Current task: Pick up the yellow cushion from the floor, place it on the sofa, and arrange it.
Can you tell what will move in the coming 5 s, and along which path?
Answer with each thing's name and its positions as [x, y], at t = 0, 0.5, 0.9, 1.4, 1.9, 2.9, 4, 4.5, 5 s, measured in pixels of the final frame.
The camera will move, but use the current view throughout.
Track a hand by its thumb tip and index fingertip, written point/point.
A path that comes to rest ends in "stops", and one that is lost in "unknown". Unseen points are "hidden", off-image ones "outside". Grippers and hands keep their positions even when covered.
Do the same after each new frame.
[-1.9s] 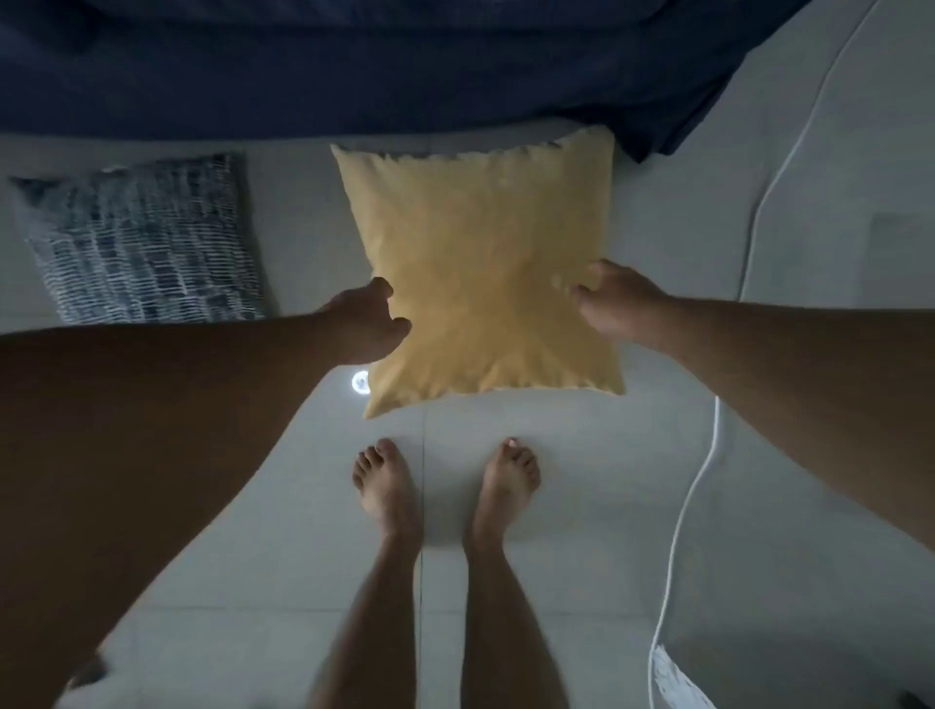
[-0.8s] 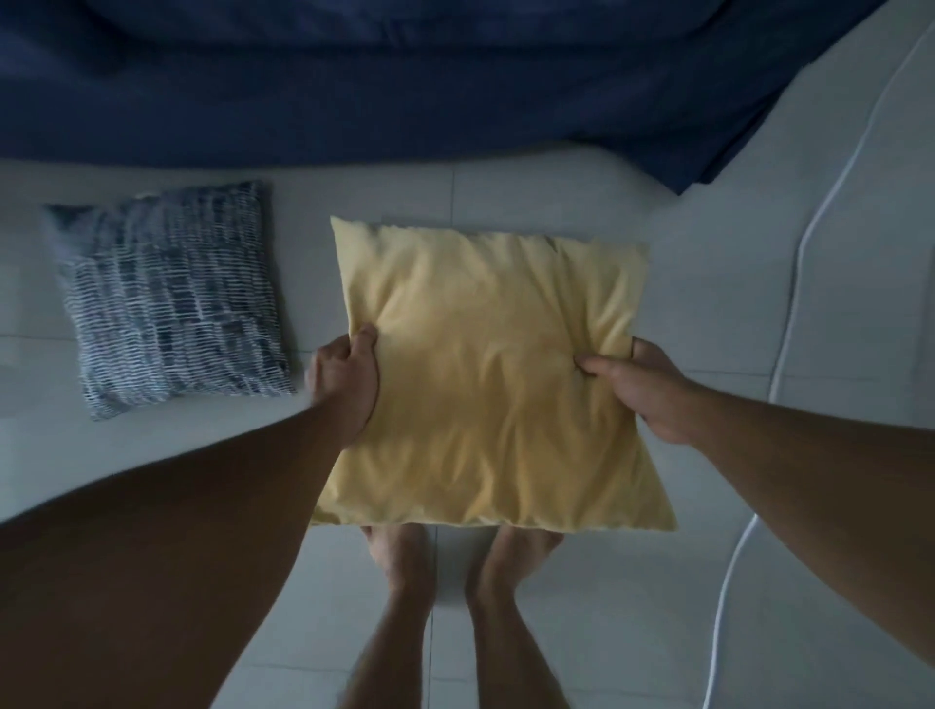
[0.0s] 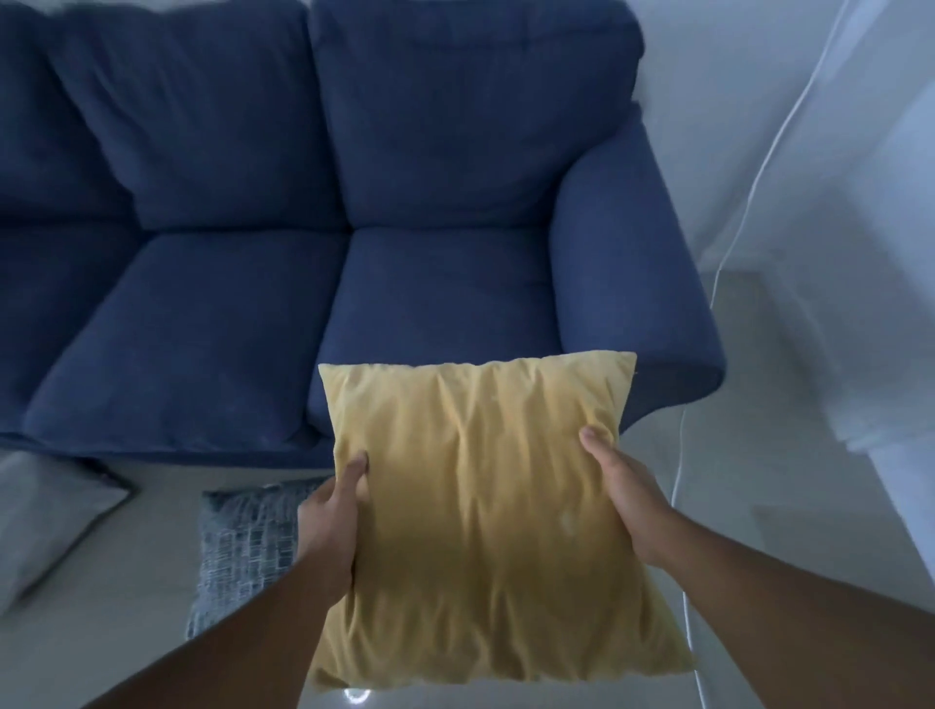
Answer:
yellow cushion: [486, 519] [510, 382] [593, 259] [531, 82] outside [470, 89] [463, 143] [461, 155] [463, 142]
left hand: [362, 456]/[375, 482] [313, 227]/[325, 296] outside/[301, 57] outside outside outside/[357, 50] [387, 109]/[382, 122] [379, 117]/[375, 137] [451, 154]/[440, 111]
right hand: [575, 425]/[576, 458] [687, 246]/[670, 288] outside/[832, 107] outside outside [557, 44]/[576, 57] [536, 121]/[542, 117] [532, 126]/[542, 131] [492, 144]/[506, 108]

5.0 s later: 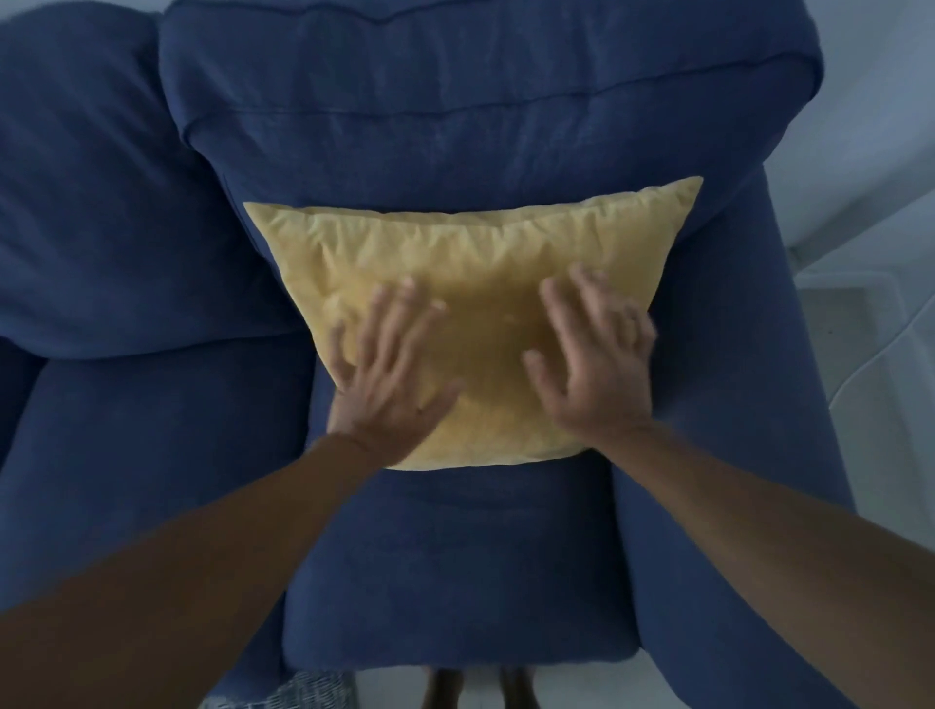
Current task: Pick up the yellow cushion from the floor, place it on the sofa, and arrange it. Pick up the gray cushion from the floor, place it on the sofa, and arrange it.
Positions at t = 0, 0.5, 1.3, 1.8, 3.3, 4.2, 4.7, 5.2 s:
yellow cushion: [475, 333] [478, 302] [477, 305] [470, 305] [473, 297] [477, 303] stops
left hand: [457, 374]/[429, 295] [439, 248]/[403, 191] [328, 183]/[315, 191] [225, 271]/[257, 280] [384, 334]/[355, 264] outside outside outside
right hand: [528, 344]/[554, 274] [507, 275]/[511, 197] [651, 180]/[658, 184] [628, 308]/[608, 321] [571, 314]/[603, 245] [314, 666]/[317, 603] outside outside

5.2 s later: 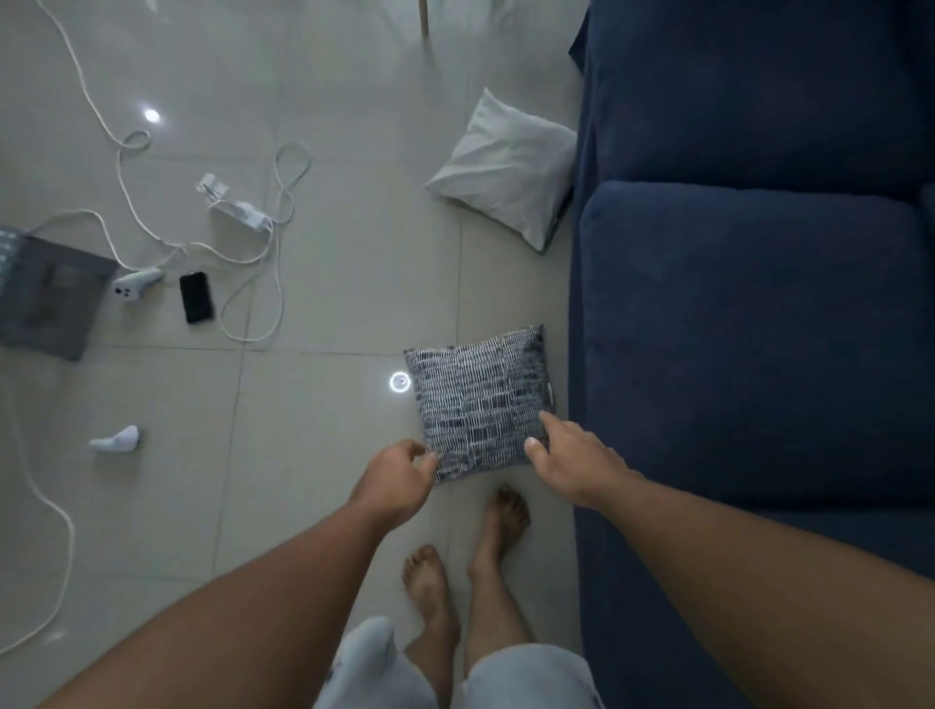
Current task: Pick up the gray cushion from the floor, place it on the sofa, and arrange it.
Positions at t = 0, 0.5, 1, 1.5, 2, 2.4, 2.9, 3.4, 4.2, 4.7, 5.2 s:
gray patterned cushion: [481, 402] [481, 402] [481, 402] [481, 402] [481, 402] [459, 316] [582, 244] [798, 241] outside outside outside
left hand: [434, 455]/[421, 453] [449, 426]/[443, 434] [429, 419]/[425, 425] unknown
right hand: [529, 434]/[542, 407] [525, 382]/[534, 389] [520, 391]/[538, 398] unknown

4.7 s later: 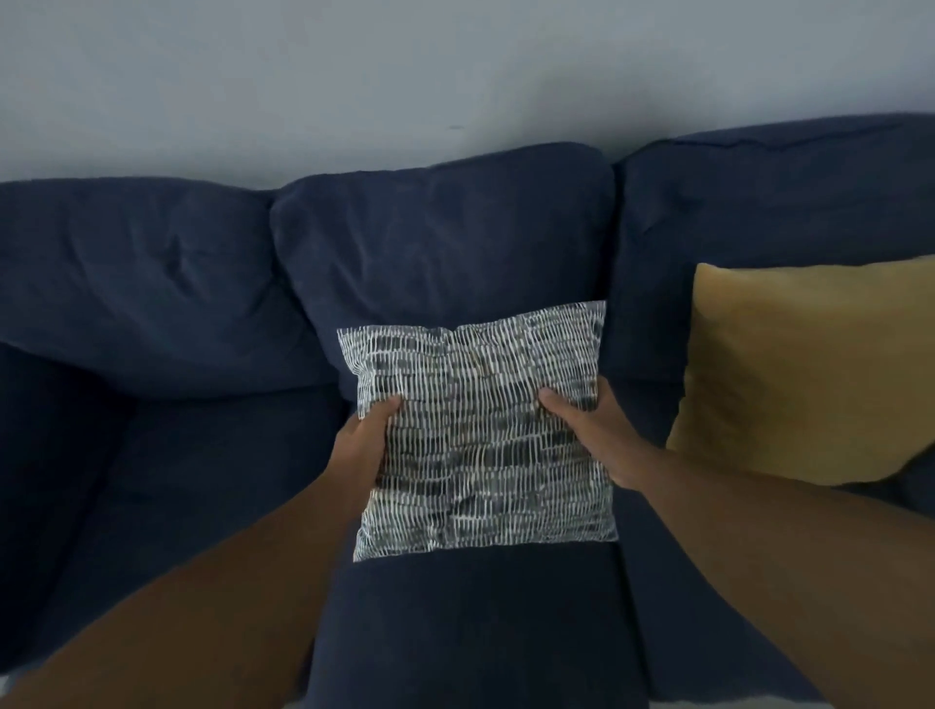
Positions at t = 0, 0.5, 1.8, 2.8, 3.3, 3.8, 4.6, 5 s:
gray patterned cushion: [482, 436] [474, 392] [462, 374] [454, 367] [459, 362] [457, 354] [451, 369] [451, 373]
left hand: [395, 394]/[389, 403] [402, 372]/[376, 380] [419, 305]/[413, 309] [452, 373]/[450, 325] [345, 390]/[345, 382] [375, 433]/[362, 434] [347, 351]/[356, 353] [347, 395]/[374, 417]
right hand: [540, 380]/[576, 361] [514, 373]/[555, 348] [508, 329]/[520, 300] [468, 360]/[473, 319] [543, 388]/[583, 356] [535, 435]/[542, 417] [551, 325]/[541, 323] [562, 396]/[553, 411]

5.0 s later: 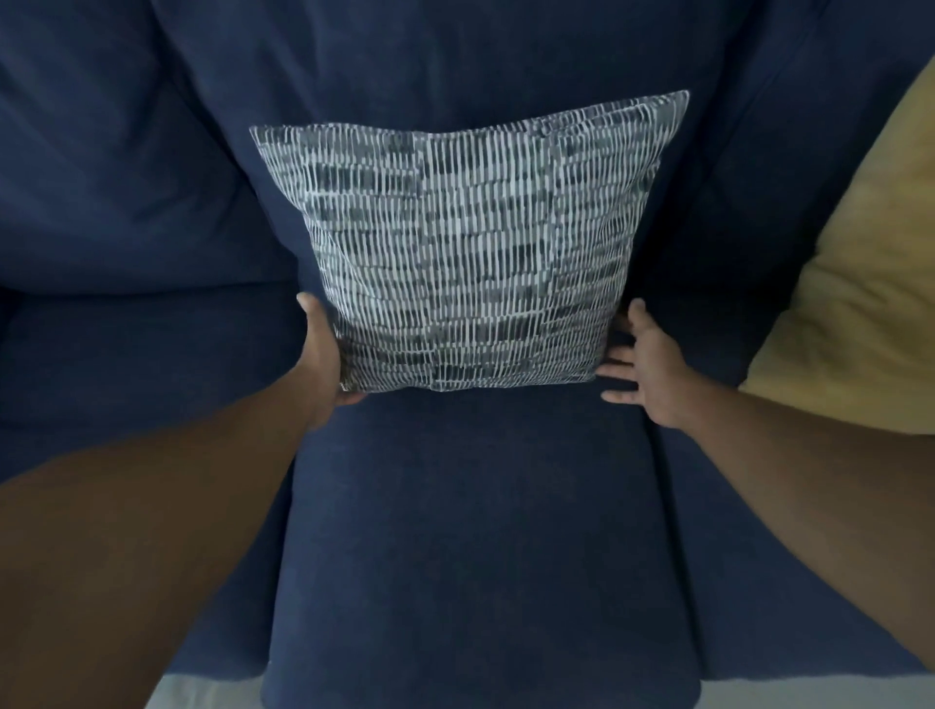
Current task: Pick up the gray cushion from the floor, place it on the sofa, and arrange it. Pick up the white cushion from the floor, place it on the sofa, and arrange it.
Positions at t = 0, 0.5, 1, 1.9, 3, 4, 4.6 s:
gray patterned cushion: [470, 251] [472, 251] [472, 251] [490, 228] [511, 220] [516, 256] [516, 256]
left hand: [304, 284]/[350, 323] [351, 408]/[355, 436] unknown
right hand: [635, 297]/[607, 322] [605, 396]/[599, 400] [475, 560]/[483, 533] [440, 360]/[425, 274] [556, 368]/[567, 304] [586, 428]/[611, 369] outside/[150, 695]

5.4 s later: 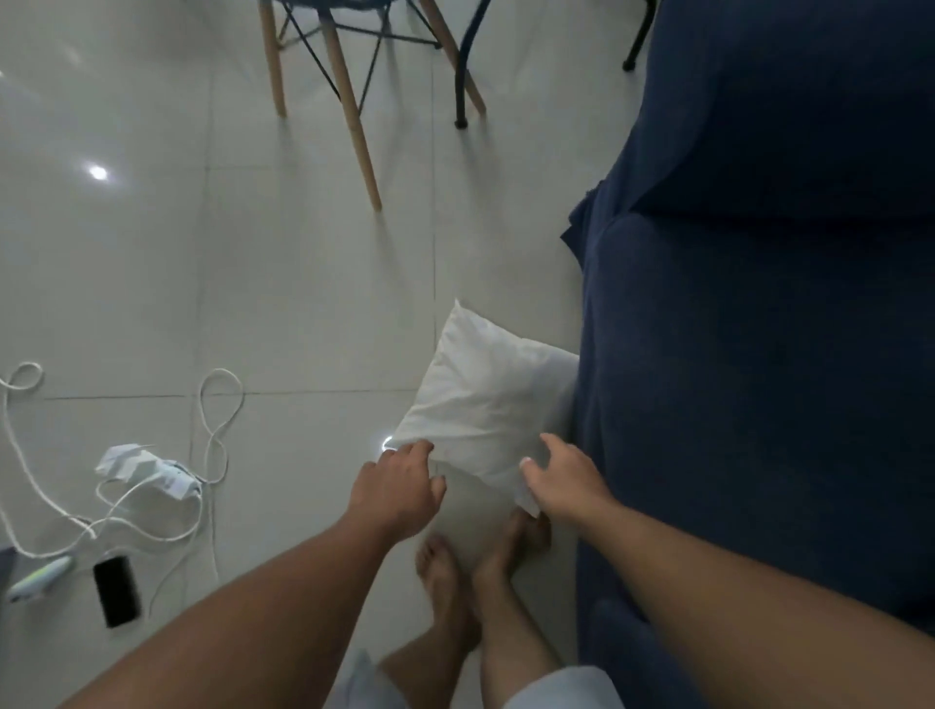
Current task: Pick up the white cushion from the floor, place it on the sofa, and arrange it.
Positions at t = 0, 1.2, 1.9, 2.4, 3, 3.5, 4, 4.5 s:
white cushion: [494, 402] [467, 423] [424, 330] [637, 203] outside outside outside outside
left hand: [438, 470]/[427, 443] [407, 441]/[384, 439] [312, 254]/[308, 283] outside unknown
right hand: [524, 452]/[542, 429] [514, 406]/[527, 428] [516, 274]/[555, 302] outside/[934, 194] unknown

